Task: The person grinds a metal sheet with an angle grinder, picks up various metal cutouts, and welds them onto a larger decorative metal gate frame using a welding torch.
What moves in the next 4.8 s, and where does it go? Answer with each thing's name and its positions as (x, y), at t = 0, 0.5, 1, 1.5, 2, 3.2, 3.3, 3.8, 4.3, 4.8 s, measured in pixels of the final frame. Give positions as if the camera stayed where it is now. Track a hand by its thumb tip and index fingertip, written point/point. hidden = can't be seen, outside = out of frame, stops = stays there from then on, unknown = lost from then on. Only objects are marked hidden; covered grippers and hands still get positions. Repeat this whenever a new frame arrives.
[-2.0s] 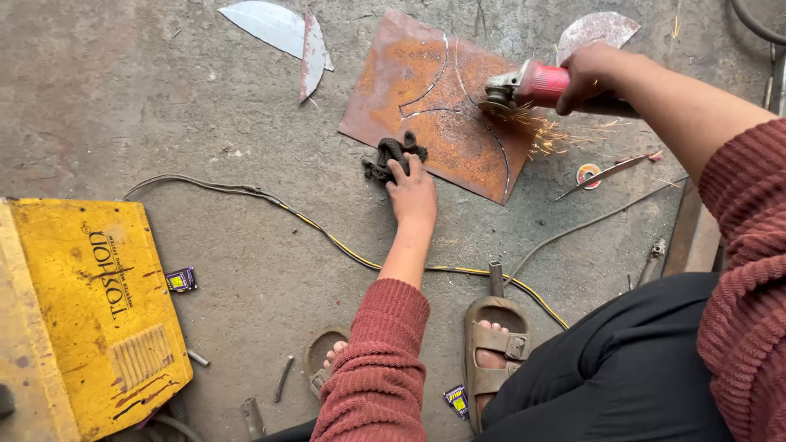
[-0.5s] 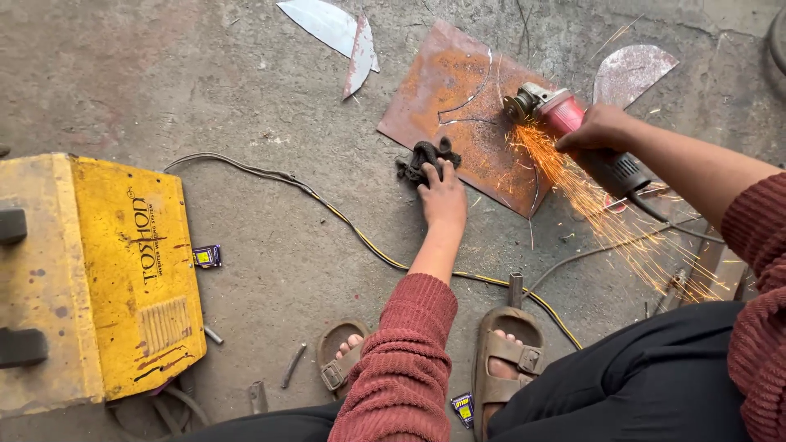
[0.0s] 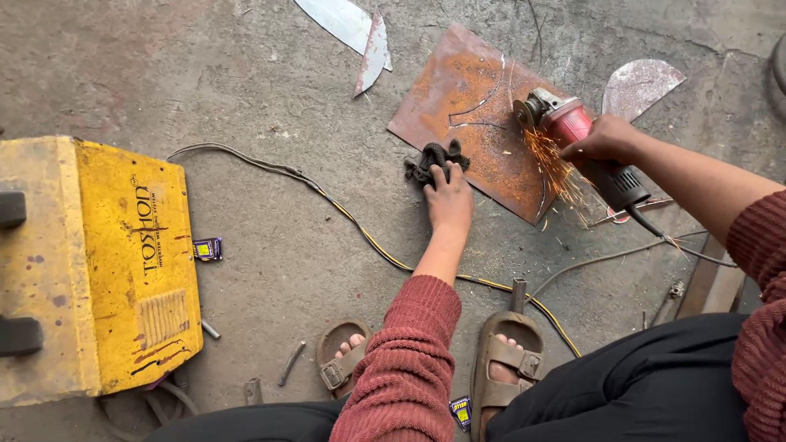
red angle grinder: (578, 135) (622, 135) (707, 99) (602, 111) (577, 134) (569, 141) (567, 141) stops
rusty metal sheet: (481, 120) (492, 125) (495, 131) stops
dark crumpled glove: (436, 162) (442, 163) (383, 105) (387, 94) (390, 93) (397, 93) stops
left hand: (458, 195)/(456, 176) (441, 161)/(446, 158) (411, 113)/(410, 112) (377, 126)/(400, 103) (392, 111)/(407, 104) (405, 101)/(416, 98) (405, 102)/(416, 99) (413, 99)/(414, 101) (414, 99)/(411, 103) (409, 106)/(415, 102)
right hand: (567, 157)/(592, 150) (609, 158)/(633, 147) (696, 141)/(740, 110) (589, 129)/(615, 108) (566, 146)/(591, 122) (552, 154)/(583, 124) (552, 155)/(586, 124) (548, 154)/(583, 128) stops

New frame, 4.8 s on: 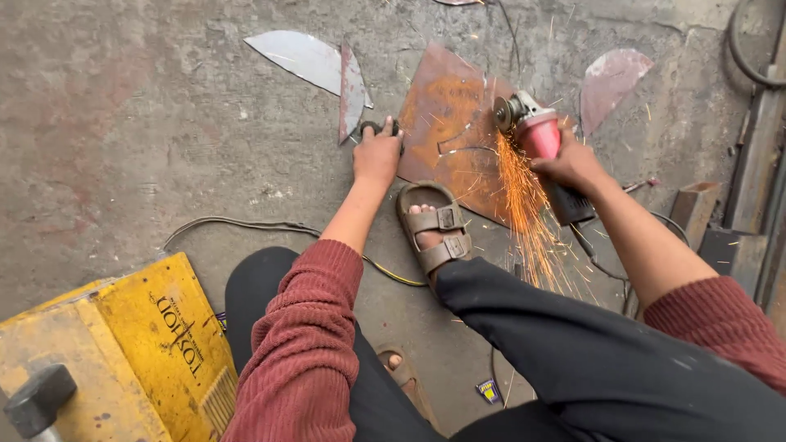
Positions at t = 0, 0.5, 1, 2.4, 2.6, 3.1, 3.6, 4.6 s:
red angle grinder: (545, 150) (540, 147) (539, 146) (535, 142) (536, 142) (534, 139) stops
right hand: (534, 171)/(560, 138) (527, 167)/(560, 133) (527, 165)/(561, 135) (522, 159)/(550, 136) (522, 160)/(553, 135) (516, 156)/(552, 129) (514, 155)/(549, 125) (513, 150)/(545, 127)

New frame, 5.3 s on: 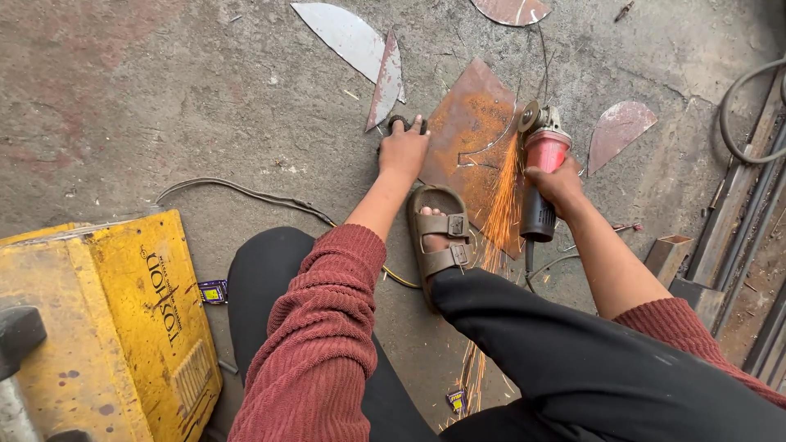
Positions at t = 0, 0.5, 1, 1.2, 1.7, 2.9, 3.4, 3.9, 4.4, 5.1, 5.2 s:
red angle grinder: (544, 163) (549, 157) (549, 156) (547, 156) (546, 155) (551, 179) (548, 167) (547, 177) (550, 181) (567, 184) (579, 184)
right hand: (528, 173)/(560, 161) (530, 166)/(550, 158) (529, 165)/(553, 157) (529, 165)/(553, 158) (529, 164)/(556, 156) (537, 189)/(565, 172) (530, 178)/(565, 165) (529, 190)/(573, 167) (532, 195)/(566, 178) (550, 196)/(570, 180) (564, 194)/(579, 180)

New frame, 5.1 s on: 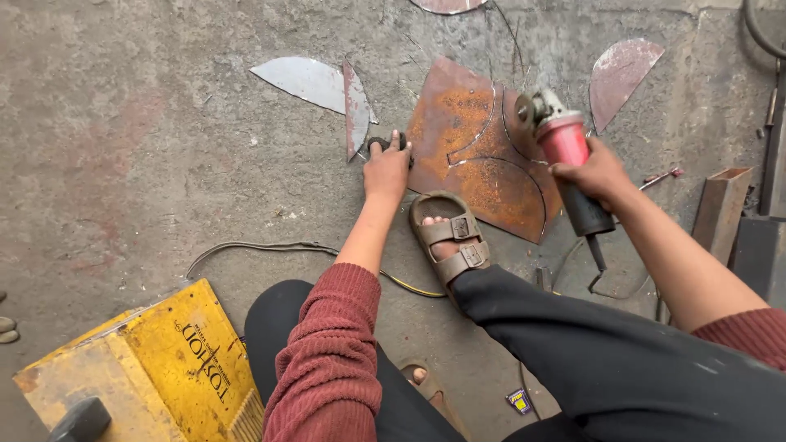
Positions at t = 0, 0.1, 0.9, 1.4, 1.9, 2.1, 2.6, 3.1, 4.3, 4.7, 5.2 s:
red angle grinder: (567, 153) (583, 149) (586, 161) (561, 162) (568, 170) (577, 172) (583, 165) (580, 163) (682, 174) (697, 186) (666, 191)
dark crumpled glove: (388, 147) (390, 144) (396, 144) (387, 143) (388, 143) (390, 144) (394, 145) (392, 143) (406, 156) stops
left hand: (406, 152)/(409, 147) (408, 150)/(408, 150) (404, 156)/(412, 143) (409, 152)/(408, 147) (409, 151)/(408, 148) (413, 150)/(408, 150) (408, 155)/(410, 146) (407, 155)/(410, 146) (617, 253)/(611, 254) (623, 267)/(605, 265) (514, 209)/(523, 189)
right hand: (551, 171)/(571, 147) (564, 165)/(580, 145) (559, 185)/(575, 154) (553, 184)/(570, 148) (563, 191)/(576, 154) (567, 190)/(577, 158) (570, 187)/(578, 158) (566, 187)/(581, 155) (627, 191)/(645, 169) (645, 201)/(644, 184) (617, 201)/(629, 195)

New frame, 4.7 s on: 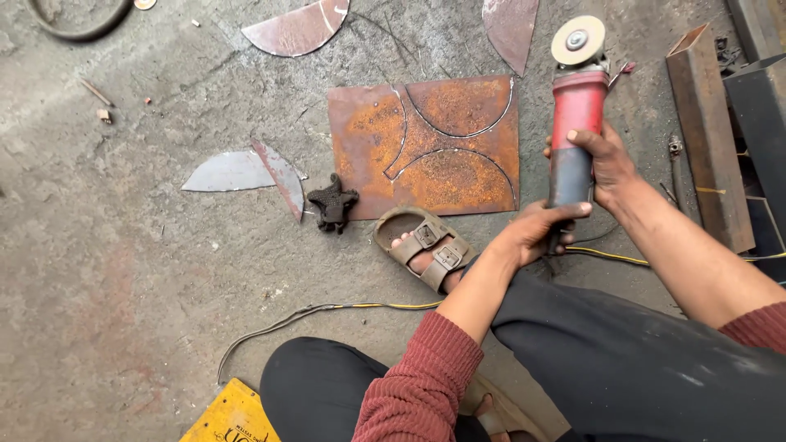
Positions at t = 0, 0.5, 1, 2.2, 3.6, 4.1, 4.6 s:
red angle grinder: (576, 123) (589, 114) (581, 115) (553, 128) stops
rusty metal sheet: (424, 145) (424, 145) (424, 145) (424, 145) (417, 165) (414, 164) (423, 159)
dark crumpled glove: (332, 203) (332, 203) (339, 190) (338, 183) (305, 150) (305, 157) (302, 149)
left hand: (585, 209)/(576, 208) (455, 199)/(454, 177) (358, 199)/(320, 184) (354, 196)/(326, 179) (324, 131)/(329, 144) (319, 140)/(327, 156) (317, 131)/(325, 149)
right hand: (570, 136)/(568, 115) (569, 131)/(582, 118) (567, 130)/(609, 101) (448, 51)/(452, 33) (423, 159)/(421, 144) (424, 166)/(422, 136) (628, 51)/(649, 22)

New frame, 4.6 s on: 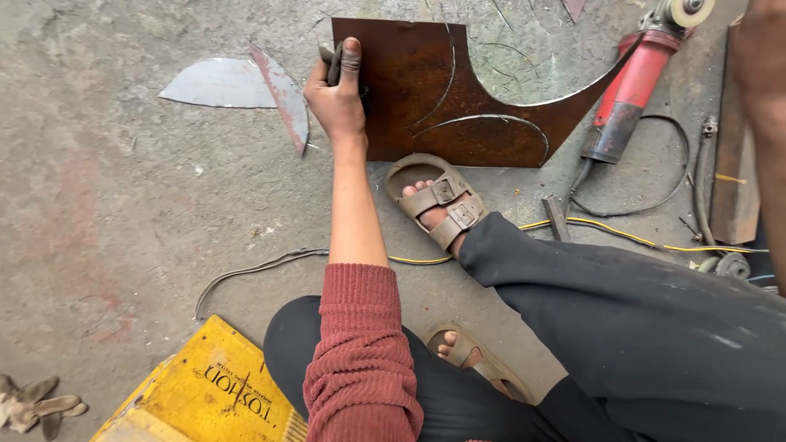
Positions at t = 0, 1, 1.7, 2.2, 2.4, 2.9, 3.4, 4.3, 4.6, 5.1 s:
rusty metal sheet: (464, 101) (464, 105) (461, 108) (414, 73) (417, 84) (440, 106) (441, 114) (416, 116) (423, 99) (383, 98)
dark crumpled glove: (334, 63) (333, 62) (330, 69) (296, 121) (293, 117) (331, 116) (335, 129) (334, 140) (334, 157) (314, 188)
left hand: (352, 44)/(353, 70) (351, 44)/(351, 67) (345, 52)/(345, 83) (285, 88)/(296, 105) (291, 90)/(299, 100) (353, 111)/(334, 117) (354, 120)/(341, 117) (348, 132)/(336, 134) (347, 141)/(338, 147) (322, 166)/(316, 173)
right hand: (741, 1)/outside (593, 105)/(587, 123) (587, 109)/(596, 109) outside outside (558, 57)/(582, 28) (567, 81)/(588, 59) (509, 112)/(523, 91) outside outside

